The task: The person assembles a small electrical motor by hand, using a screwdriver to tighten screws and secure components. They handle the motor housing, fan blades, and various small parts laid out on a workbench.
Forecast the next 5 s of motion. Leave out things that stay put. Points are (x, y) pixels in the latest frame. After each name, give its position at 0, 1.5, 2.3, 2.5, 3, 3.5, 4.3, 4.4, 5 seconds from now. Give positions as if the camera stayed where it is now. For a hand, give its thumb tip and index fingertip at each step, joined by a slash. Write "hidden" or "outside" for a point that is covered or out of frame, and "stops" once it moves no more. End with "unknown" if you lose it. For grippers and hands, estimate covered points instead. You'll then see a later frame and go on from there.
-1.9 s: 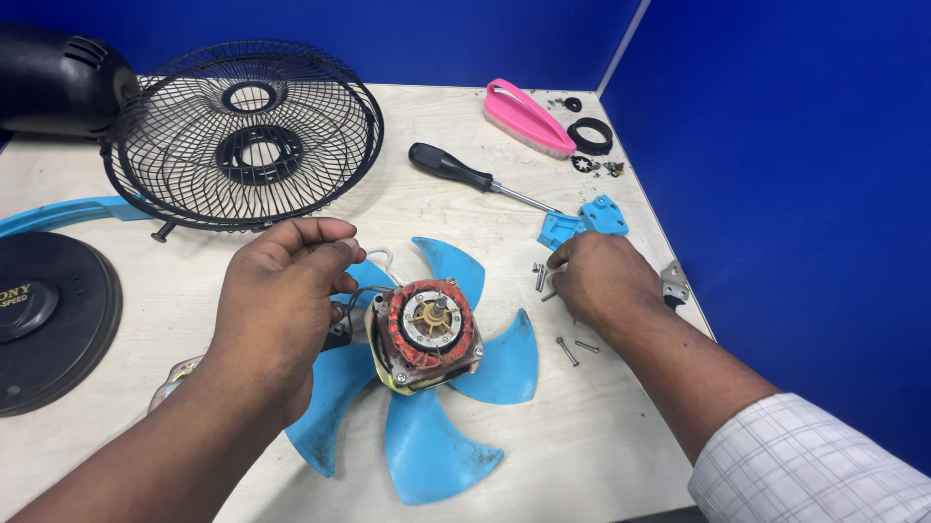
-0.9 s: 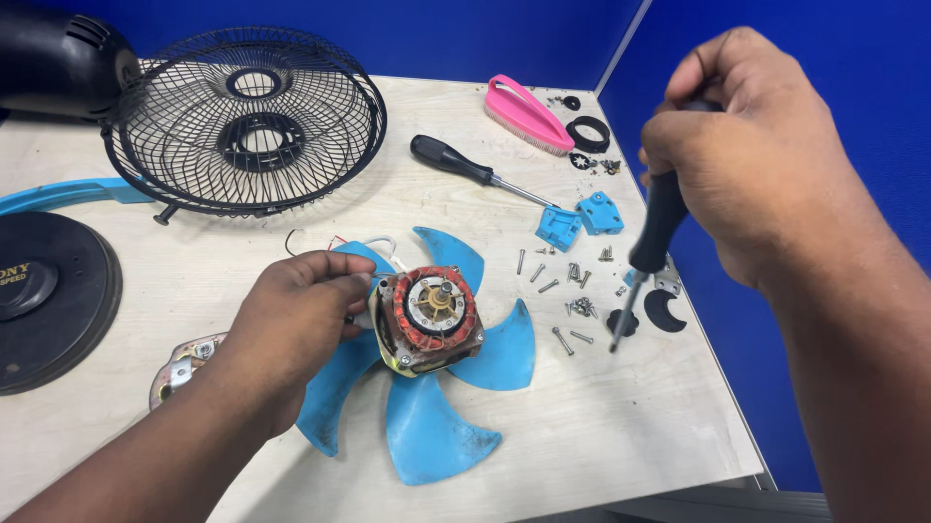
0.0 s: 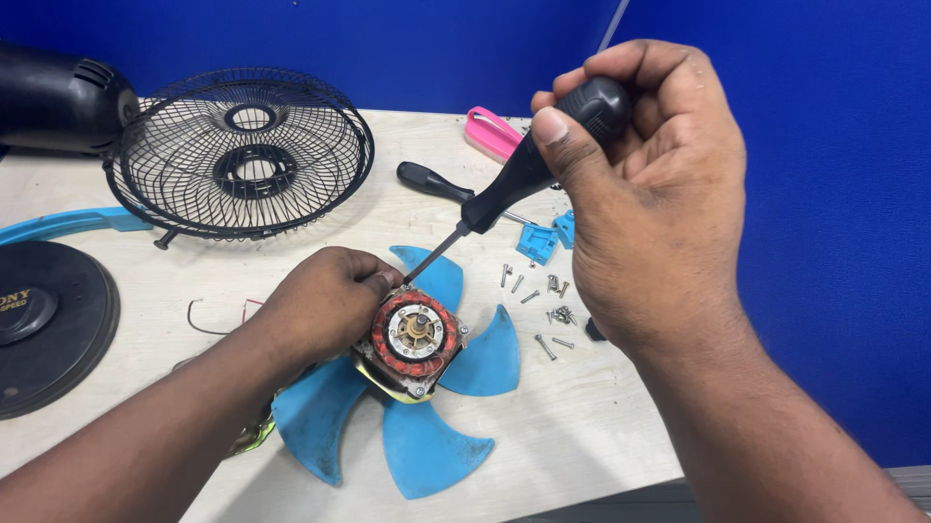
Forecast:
black screwdriver with thick ribbed handle: (516, 177) (482, 186) (496, 198) (504, 203) (496, 191) (496, 197) (407, 199) (413, 193) (368, 197)
electric motor with blue fan blades: (413, 341) (425, 337) (429, 339) (428, 340) (428, 341) (429, 340) (425, 330) (428, 339) (381, 314)
left hand: (397, 278)/(398, 286) (392, 301)/(398, 317) (396, 299)/(406, 318) (396, 297)/(407, 317) (392, 299)/(404, 316) (394, 296)/(404, 316) (386, 310)/(404, 322) (393, 309)/(407, 329) (395, 307)/(367, 312)
right hand: (548, 118)/(592, 74) (499, 167)/(532, 90) (523, 179)/(563, 106) (531, 173)/(585, 115) (527, 170)/(550, 87) (531, 173)/(552, 88) (431, 157)/(410, 104) (437, 151)/(413, 91) (370, 191)/(359, 97)

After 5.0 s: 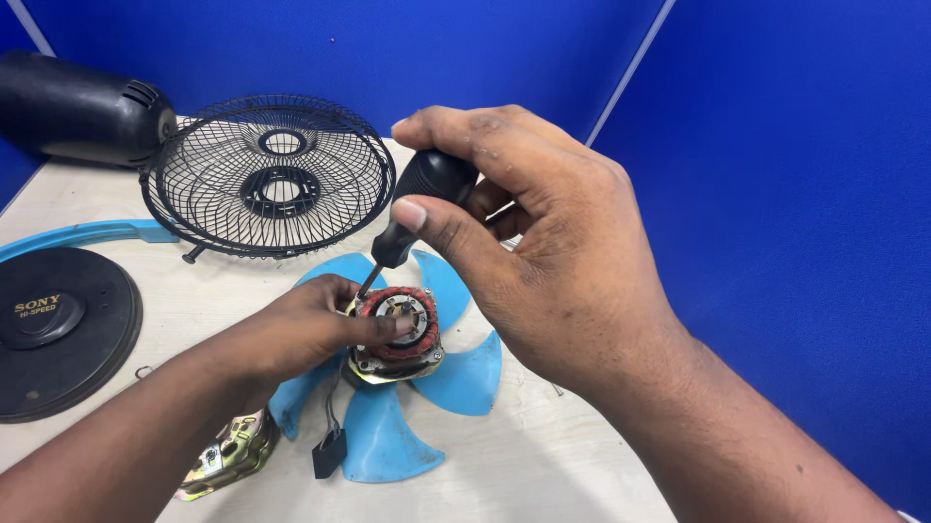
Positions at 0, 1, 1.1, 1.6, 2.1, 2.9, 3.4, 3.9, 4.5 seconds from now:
black screwdriver with thick ribbed handle: (407, 218) (385, 260) (377, 271) (345, 242) (342, 226) (349, 203) (356, 187) (347, 194) (377, 195)
electric motor with blue fan blades: (397, 330) (361, 311) (359, 316) (396, 329) (406, 332) stops
left hand: (411, 323)/(383, 328) (384, 335)/(359, 307) (382, 340)/(356, 323) (425, 359)/(348, 318) (424, 369)/(365, 306) (421, 372)/(371, 308) (426, 364)/(371, 305) (430, 366)/(374, 305) (433, 367)/(372, 307)
right hand: (409, 213)/(406, 134) (372, 278)/(368, 224) (366, 293)/(358, 241) (331, 210)/(358, 166) (327, 215)/(321, 136) (363, 174)/(348, 100) (373, 133)/(360, 74) (346, 174)/(350, 94) (391, 166)/(415, 88)

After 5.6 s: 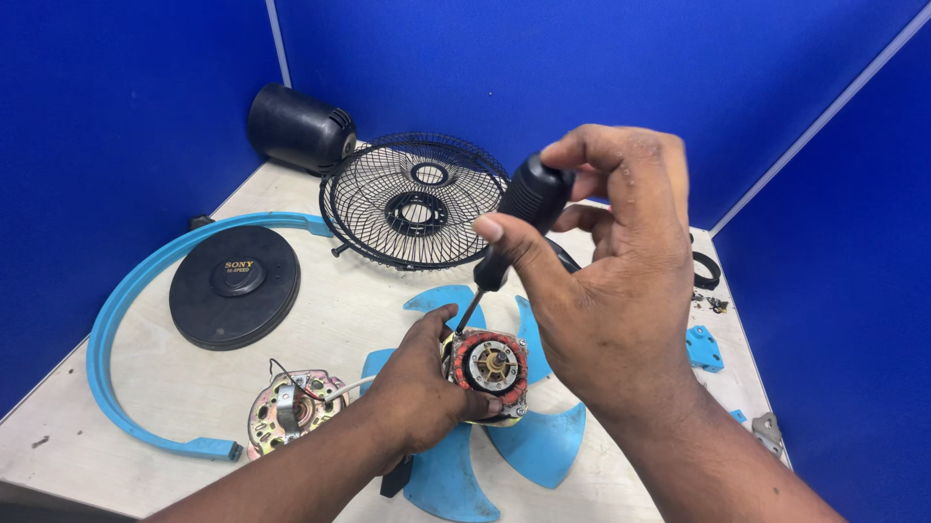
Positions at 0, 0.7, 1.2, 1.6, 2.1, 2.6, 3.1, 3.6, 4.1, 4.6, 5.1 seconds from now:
black screwdriver with thick ribbed handle: (506, 244) (498, 248) (490, 241) (490, 239) (498, 247) (484, 237) (492, 240) stops
left hand: (508, 407)/(443, 309) (511, 399)/(467, 354) (512, 393)/(457, 346) (510, 397)/(461, 344) (505, 396)/(462, 345) stops
right hand: (494, 218)/(549, 152) (495, 230)/(528, 170) (513, 224)/(524, 162) (538, 219)/(526, 162) (468, 219)/(530, 162) (506, 210)/(502, 149) (449, 227)/(506, 152) (500, 194)/(509, 119) (455, 228)/(514, 150) (495, 185)/(511, 144) (498, 202)/(515, 145)

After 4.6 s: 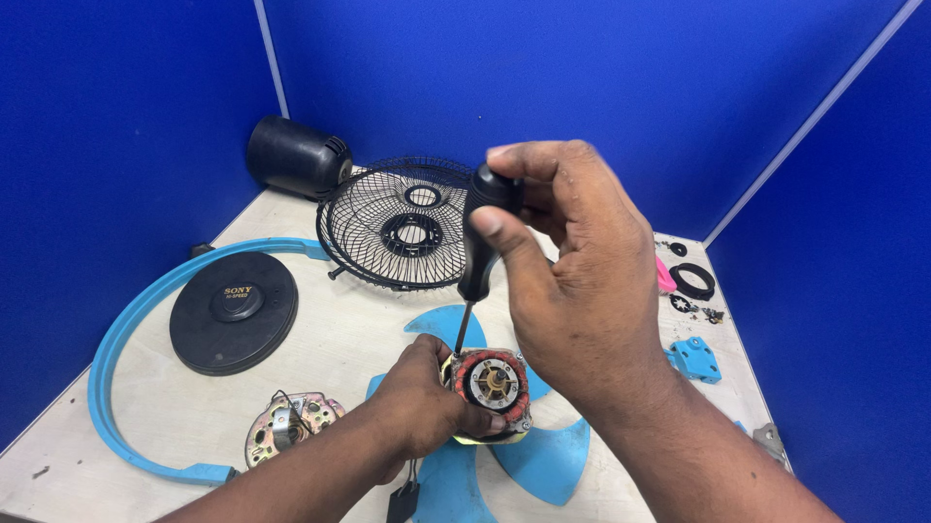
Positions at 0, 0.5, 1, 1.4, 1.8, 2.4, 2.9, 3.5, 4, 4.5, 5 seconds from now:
black screwdriver with thick ribbed handle: (479, 259) (472, 257) (477, 251) (482, 251) (501, 253) (506, 258) (517, 260) (604, 288) (579, 368) (555, 364) hidden
right hand: (473, 207)/(487, 168) (477, 222)/(489, 169) (422, 250)/(491, 179) (432, 239)/(503, 173) (459, 223)/(521, 169) (532, 211)/(536, 157) (522, 221)/(546, 172) (651, 264)/(702, 252) (614, 370)/(624, 375) (550, 385)/(578, 372) (463, 342)/(485, 347)

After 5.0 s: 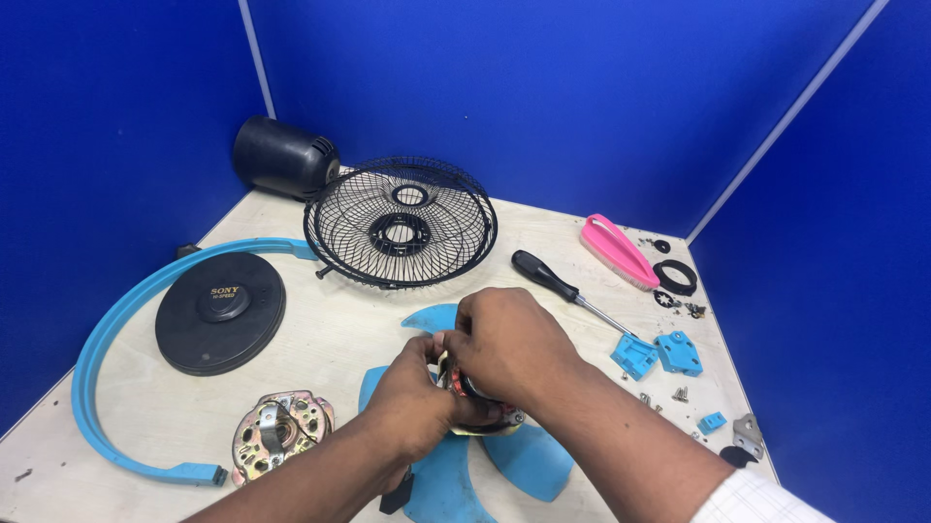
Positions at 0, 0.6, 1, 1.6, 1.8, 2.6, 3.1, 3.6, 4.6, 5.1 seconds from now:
electric motor with blue fan blades: (480, 395) (480, 406) (490, 404) (493, 399) (491, 399) (495, 413) (495, 402) (502, 395) (494, 407) (487, 419)
left hand: (503, 413)/(452, 360) (501, 418)/(456, 366) (496, 420)/(462, 369) (493, 422)/(464, 363) (490, 421)/(464, 362) (509, 424)/(470, 364) (515, 423)/(467, 367) (454, 337)/(470, 358) (475, 360)/(470, 366) (552, 348)/(507, 320)
right hand: (453, 345)/(475, 350) (464, 354)/(476, 340) (450, 355)/(487, 348) (454, 355)/(486, 332) (446, 359)/(490, 349) (459, 368)/(488, 377) (479, 344)/(490, 346) (528, 341)/(529, 346) (597, 360)/(595, 357) (615, 331)/(607, 328)

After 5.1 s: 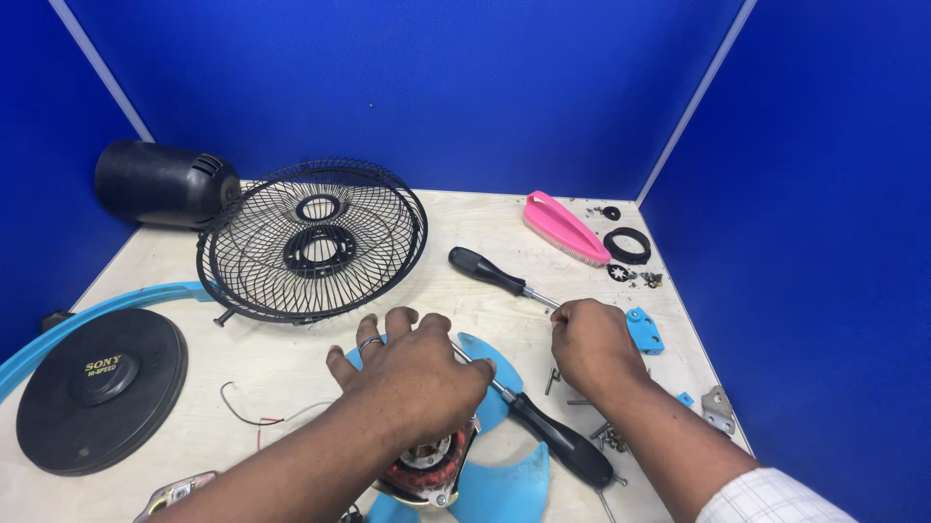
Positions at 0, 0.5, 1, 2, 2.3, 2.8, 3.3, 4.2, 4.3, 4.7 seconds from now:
black screwdriver with slim handle: (514, 285) (518, 281) (520, 280) (525, 263) (524, 270) (518, 276) (509, 280) (497, 313) stops
left hand: (483, 372)/(435, 340) (486, 362)/(455, 325) (480, 351)/(460, 338) (474, 334)/(453, 327) (475, 332)/(457, 324) (479, 329)/(461, 321) (474, 332)/(457, 321) (500, 355)/(491, 332) (503, 375)/(494, 354) (503, 423)/(501, 416)
right hand: (563, 325)/(556, 320) (539, 310)/(546, 314) (542, 302)/(532, 298) (546, 268)/(543, 264) (535, 280)/(538, 279) (542, 282)/(536, 266) (524, 285)/(522, 292) (492, 344)/(496, 358) (503, 350)/(499, 375) (541, 392)/(509, 429)

